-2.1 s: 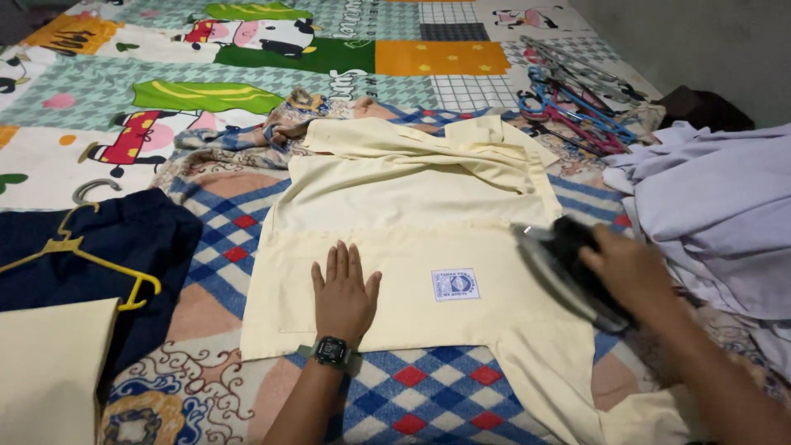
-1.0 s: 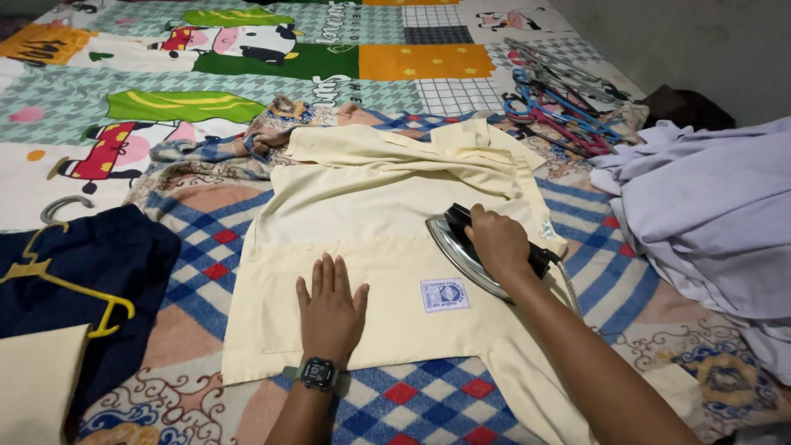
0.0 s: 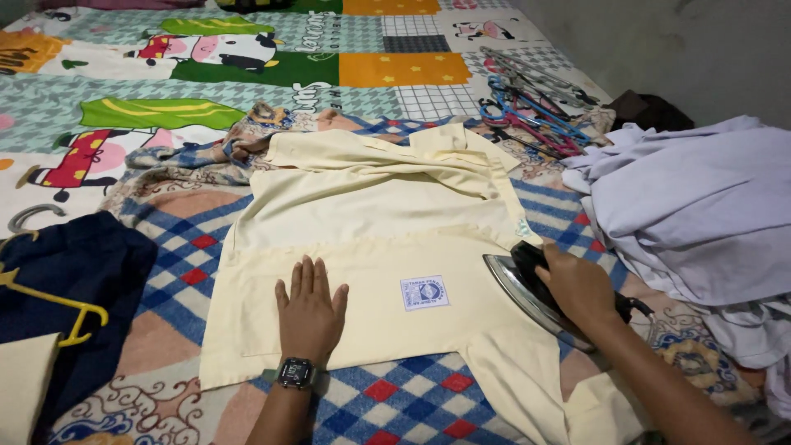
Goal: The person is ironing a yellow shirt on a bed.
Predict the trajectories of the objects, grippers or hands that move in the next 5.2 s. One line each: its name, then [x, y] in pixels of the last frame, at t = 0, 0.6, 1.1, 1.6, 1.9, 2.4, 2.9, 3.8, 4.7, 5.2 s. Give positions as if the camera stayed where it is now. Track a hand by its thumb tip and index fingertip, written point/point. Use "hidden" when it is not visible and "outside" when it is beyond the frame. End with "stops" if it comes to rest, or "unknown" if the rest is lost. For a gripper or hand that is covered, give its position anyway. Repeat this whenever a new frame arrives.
black and silver clothes iron: [550, 297] [486, 259] [488, 266] [514, 284] [510, 301] [439, 311] [469, 313] [430, 320] [403, 324] [444, 309]
left hand: [343, 287]/[316, 259] [343, 288]/[315, 260] [342, 288]/[314, 261] [343, 288]/[316, 260] [344, 287]/[316, 260] [340, 285]/[318, 259] [292, 304]/[279, 273] [287, 303]/[271, 274] stops
right hand: [537, 269]/[549, 252] [467, 231]/[482, 225] [474, 236]/[488, 230] [502, 266]/[514, 254] [511, 287]/[516, 270] [430, 307]/[428, 283] [463, 305]/[456, 285] [422, 310]/[417, 292] [392, 311]/[392, 297] [434, 297]/[437, 280]

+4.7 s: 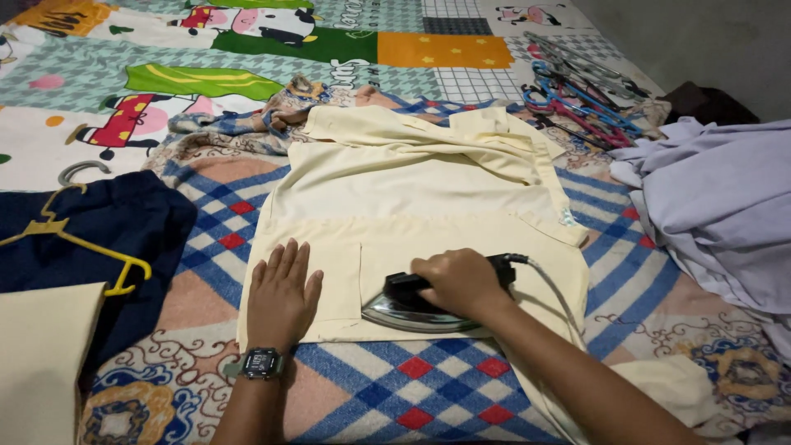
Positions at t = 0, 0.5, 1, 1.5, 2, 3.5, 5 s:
black and silver clothes iron: [433, 302] [474, 291] [564, 278] [516, 255] [491, 243] [557, 269] [454, 257]
right hand: [422, 289]/[423, 274] [464, 278]/[468, 261] [554, 253]/[562, 245] [502, 231]/[516, 225] [480, 212]/[494, 208] [550, 235]/[563, 233] [439, 213]/[456, 216]

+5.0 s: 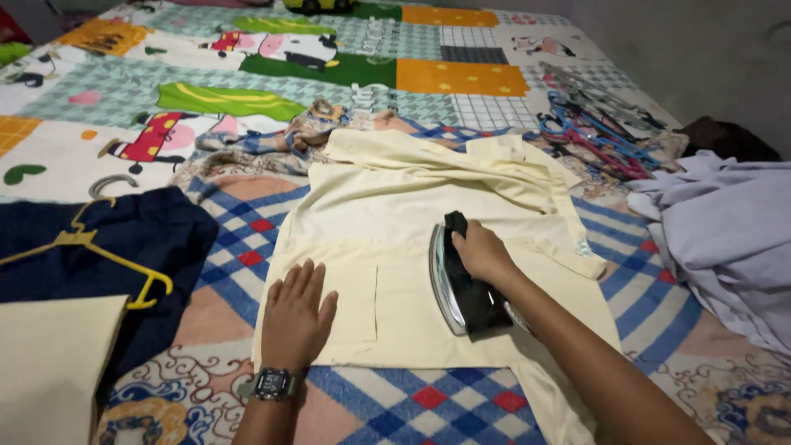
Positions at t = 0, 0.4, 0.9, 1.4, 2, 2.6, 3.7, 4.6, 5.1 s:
black and silver clothes iron: [468, 279] [472, 303] [459, 263] [458, 299] [428, 261] [426, 286] [461, 345] [442, 307] [539, 300]
right hand: [453, 235]/[471, 238] [458, 252]/[476, 255] [447, 218]/[466, 219] [443, 255]/[461, 259] [412, 219]/[430, 223] [406, 243]/[423, 251] [448, 335]/[440, 314] [431, 299]/[424, 283] [534, 282]/[530, 267]

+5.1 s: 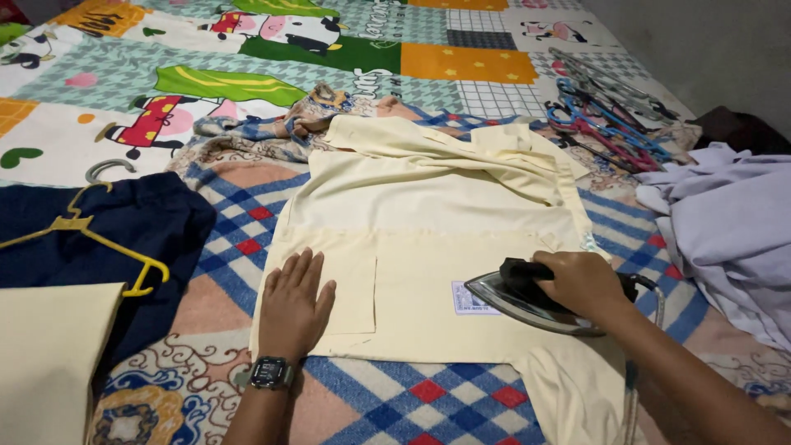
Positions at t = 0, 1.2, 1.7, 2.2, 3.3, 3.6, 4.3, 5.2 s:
black and silver clothes iron: [541, 298] [496, 263] [540, 277] [411, 274] [384, 259] [377, 260] [309, 287] [308, 296]
left hand: [330, 284]/[317, 254] [330, 285]/[315, 255] [327, 286]/[313, 259] [310, 306]/[293, 271] [339, 271]/[334, 253] [375, 227]/[380, 231] [317, 247]/[308, 256] [311, 255]/[294, 255]
right hand: [537, 279]/[533, 264] [486, 239]/[494, 229] [533, 249]/[536, 237] [403, 252]/[404, 240] [393, 213]/[406, 204] [495, 279]/[497, 258] [507, 297]/[509, 261] [512, 295]/[513, 263]

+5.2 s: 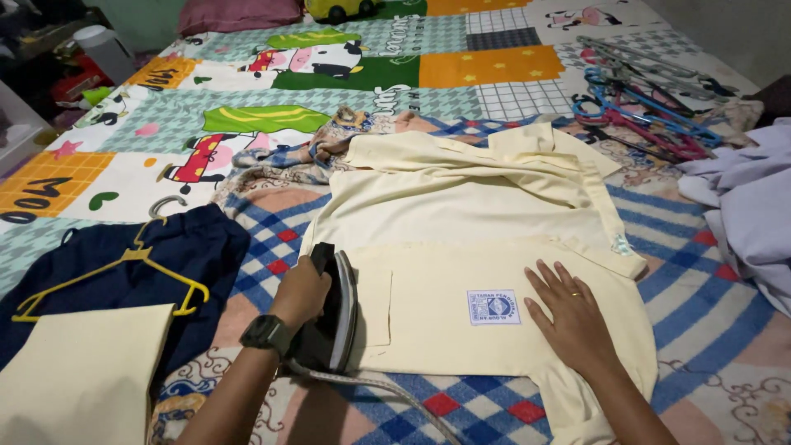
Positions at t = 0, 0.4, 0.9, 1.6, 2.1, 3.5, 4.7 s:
black and silver clothes iron: [325, 310] [330, 282] [320, 330] [387, 324] [372, 336] [306, 285] [339, 227]
left hand: [325, 271]/[311, 272] [332, 247]/[320, 251] [331, 309]/[337, 292] [397, 314]/[408, 297] [380, 324]/[392, 310] [299, 251]/[296, 250] [333, 195]/[333, 184]
right hand: [528, 303]/[528, 269] [528, 304]/[528, 269] [558, 324]/[560, 285] [589, 328]/[611, 285] [589, 326]/[608, 292] [587, 336]/[594, 305] [498, 353]/[497, 348]

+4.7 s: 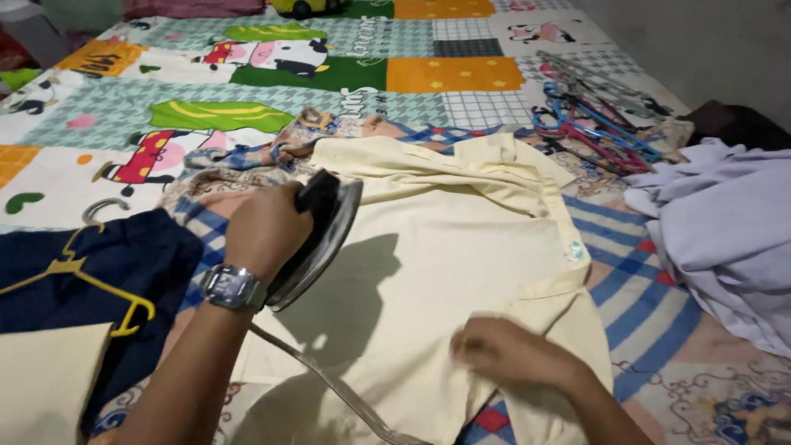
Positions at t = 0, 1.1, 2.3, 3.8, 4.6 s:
black and silver clothes iron: [304, 244] [409, 272] [475, 261] [490, 261] [439, 307]
left hand: [298, 210]/[298, 198] [417, 251]/[424, 242] [484, 238]/[483, 239] [502, 240]/[504, 238] [454, 289]/[459, 281]
right hand: [470, 372]/[468, 366] [602, 284]/[591, 301] [621, 286]/[600, 298] [625, 288]/[601, 298] [636, 286]/[605, 298]

